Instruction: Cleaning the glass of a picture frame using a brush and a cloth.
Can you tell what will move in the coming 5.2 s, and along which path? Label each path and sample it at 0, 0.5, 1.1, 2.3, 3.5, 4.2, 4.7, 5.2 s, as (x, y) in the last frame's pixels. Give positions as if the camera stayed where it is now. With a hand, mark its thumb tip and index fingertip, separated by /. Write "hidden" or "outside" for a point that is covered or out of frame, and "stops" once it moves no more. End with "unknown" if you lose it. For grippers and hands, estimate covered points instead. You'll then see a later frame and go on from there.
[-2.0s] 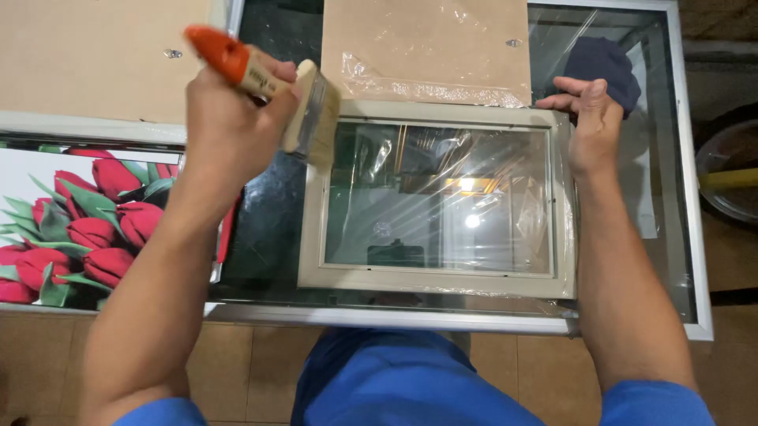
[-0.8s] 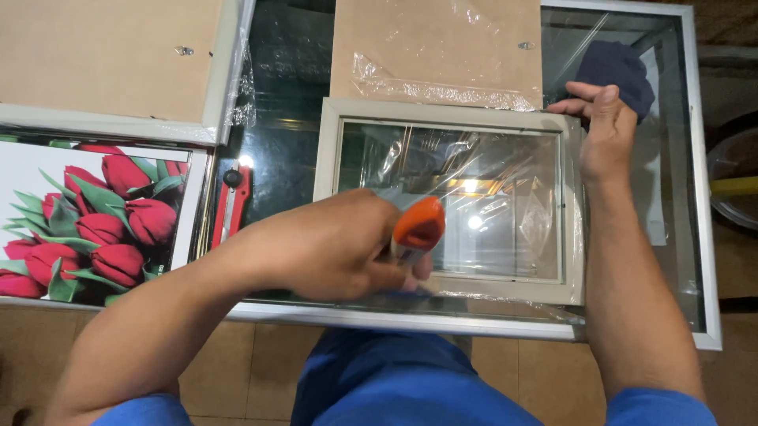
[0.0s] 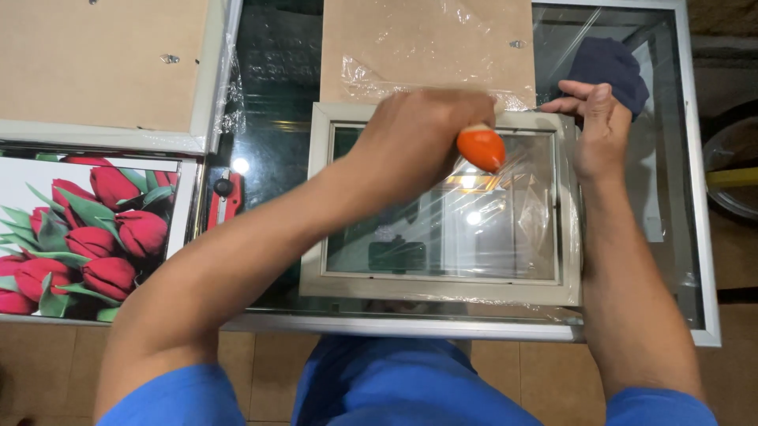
paintbrush with orange-tipped handle: (477, 142) (546, 236) (589, 225) (592, 250) (360, 99) (421, 206) (437, 191) (527, 153)
left hand: (469, 134)/(478, 128) (524, 236)/(556, 235) (562, 234)/(593, 228) (615, 261)/(597, 252) (386, 131)/(385, 99) (426, 218)/(429, 215) (444, 207)/(451, 198) (520, 183)/(526, 168)
right hand: (606, 87)/(564, 86) (604, 87)/(562, 88) (620, 85)/(564, 83) (649, 86)/(586, 64) (630, 84)/(582, 67) (629, 83)/(582, 67) (632, 85)/(583, 67) (513, 188)/(515, 190)

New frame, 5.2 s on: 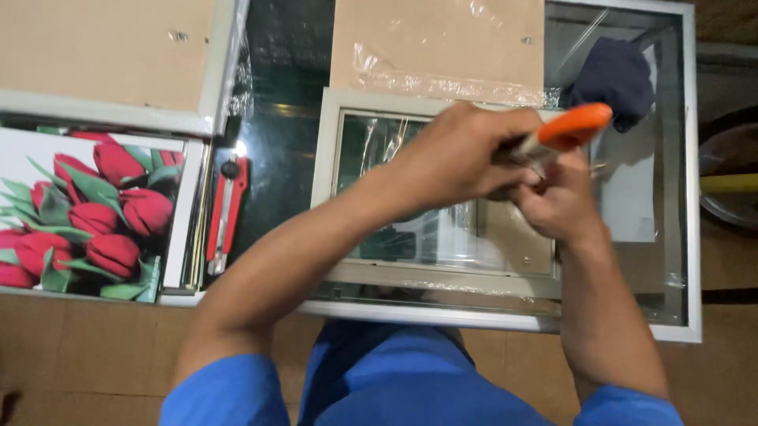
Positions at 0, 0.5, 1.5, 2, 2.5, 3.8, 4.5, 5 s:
paintbrush with orange-tipped handle: (535, 147) (497, 155) (538, 145) (549, 257) (607, 261) (390, 221) (367, 146) (441, 108)
left hand: (527, 176)/(534, 161) (333, 86)/(328, 91) (330, 88)/(324, 100) (329, 88)/(324, 101) (330, 88)/(321, 99) (338, 88)/(327, 98) (336, 90)/(326, 100) (321, 87)/(327, 89)
right hand: (516, 181)/(519, 183) (515, 127)/(493, 137) (515, 166)/(506, 136) (539, 267)/(515, 244) (569, 285)/(546, 256) (360, 234)/(352, 194) (351, 156)/(353, 136) (441, 111)/(451, 91)

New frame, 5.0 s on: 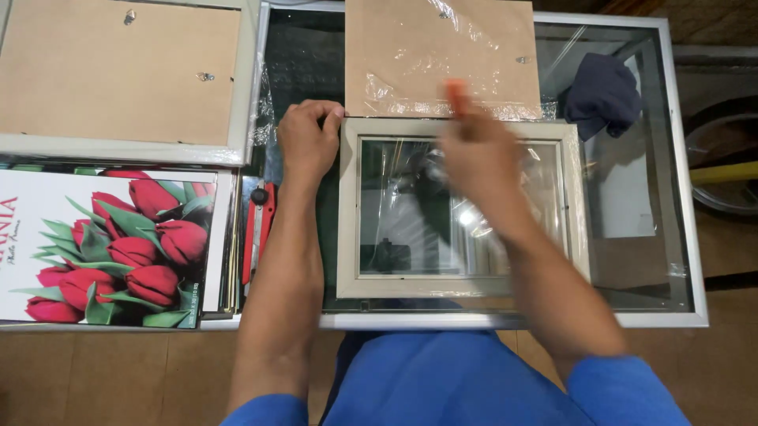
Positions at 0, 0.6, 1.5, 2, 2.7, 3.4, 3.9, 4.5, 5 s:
paintbrush with orange-tipped handle: (454, 128) (394, 325) (588, 189) (679, 198) (667, 197) (653, 196) stops
dark blue cloth: (603, 96) (603, 96) (603, 96) (603, 96) (594, 86) (357, 159) (489, 148) (533, 161) (370, 218)
left hand: (334, 113)/(339, 114) (331, 106)/(330, 102) (366, 123)/(344, 122) (368, 122)/(343, 122) (366, 120)/(344, 123) (361, 121)/(345, 124) (360, 118)/(344, 123) (359, 116)/(344, 127) (364, 120)/(346, 124)
right hand: (450, 129)/(456, 110) (411, 346)/(378, 334) (588, 207)/(573, 189) (690, 193)/(698, 172) (597, 73)/(601, 64) (368, 179)/(368, 160) (480, 162)/(496, 152) (538, 166)/(547, 152) (390, 237)/(374, 222)

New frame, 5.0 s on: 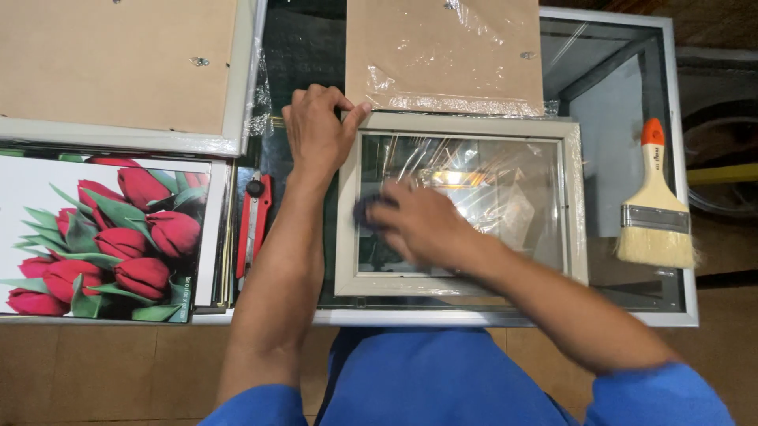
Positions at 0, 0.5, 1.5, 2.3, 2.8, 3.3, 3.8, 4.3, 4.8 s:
dark blue cloth: (371, 212) (486, 241) (373, 208) (455, 179) (372, 147) (378, 205) (523, 153) (562, 265) (362, 248)
right hand: (391, 231)/(375, 216) (504, 262)/(484, 248) (384, 230)/(376, 201) (453, 194)/(456, 181) (381, 157)/(377, 142) (391, 217)/(387, 209) (530, 158)/(528, 150) (592, 275)/(564, 260) (373, 241)/(356, 233)

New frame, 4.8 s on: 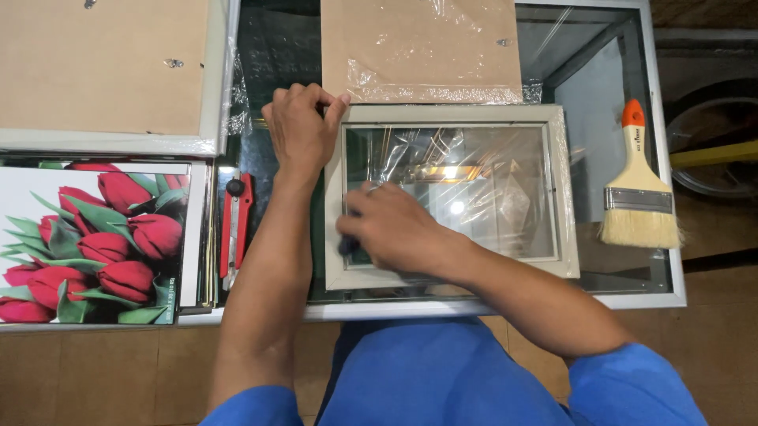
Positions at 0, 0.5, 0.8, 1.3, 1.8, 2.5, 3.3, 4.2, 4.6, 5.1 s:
dark blue cloth: (349, 241) (448, 167) (399, 173) (362, 156) (466, 146) (431, 151) (444, 150) (422, 214) (350, 132) (461, 132)
left hand: (348, 104)/(332, 109) (349, 100)/(332, 107) (348, 102)/(333, 109) (351, 101)/(335, 108) (349, 99)/(334, 107) (349, 101)/(334, 109) (454, 176)/(451, 169) (424, 222)/(431, 206) (353, 149)/(331, 142) (476, 159)/(461, 131)
right hand: (361, 235)/(344, 228) (443, 184)/(456, 154) (407, 185)/(394, 160) (349, 177)/(354, 159) (465, 156)/(473, 152) (435, 166)/(440, 158) (452, 162)/(445, 146) (441, 182)/(419, 191) (534, 115)/(546, 96) (568, 110)/(550, 102)

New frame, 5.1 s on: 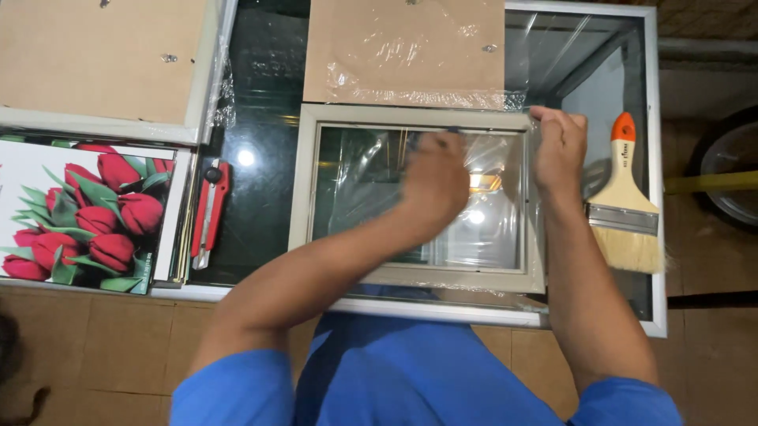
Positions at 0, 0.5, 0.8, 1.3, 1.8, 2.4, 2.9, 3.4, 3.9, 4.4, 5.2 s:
dark blue cloth: (436, 137) (337, 137) (416, 130) (508, 151) (354, 240) (513, 215) (390, 149) (385, 165) (507, 154) (331, 142) (323, 141)
left hand: (450, 165)/(435, 136) (358, 172)/(348, 140) (426, 168)/(405, 134) (493, 168)/(501, 146) (332, 237)/(363, 243) (494, 213)/(512, 209) (390, 191)/(398, 140) (375, 191)/(379, 169) (519, 194)/(509, 158) (350, 181)/(335, 144) (339, 176)/(332, 141)
right hand: (545, 120)/(529, 111) (533, 122)/(529, 109) (528, 126)/(527, 110) (527, 136)/(528, 114) (522, 136)/(524, 115) (522, 135)/(524, 115) (522, 132)/(524, 112) (524, 134)/(527, 112) stops

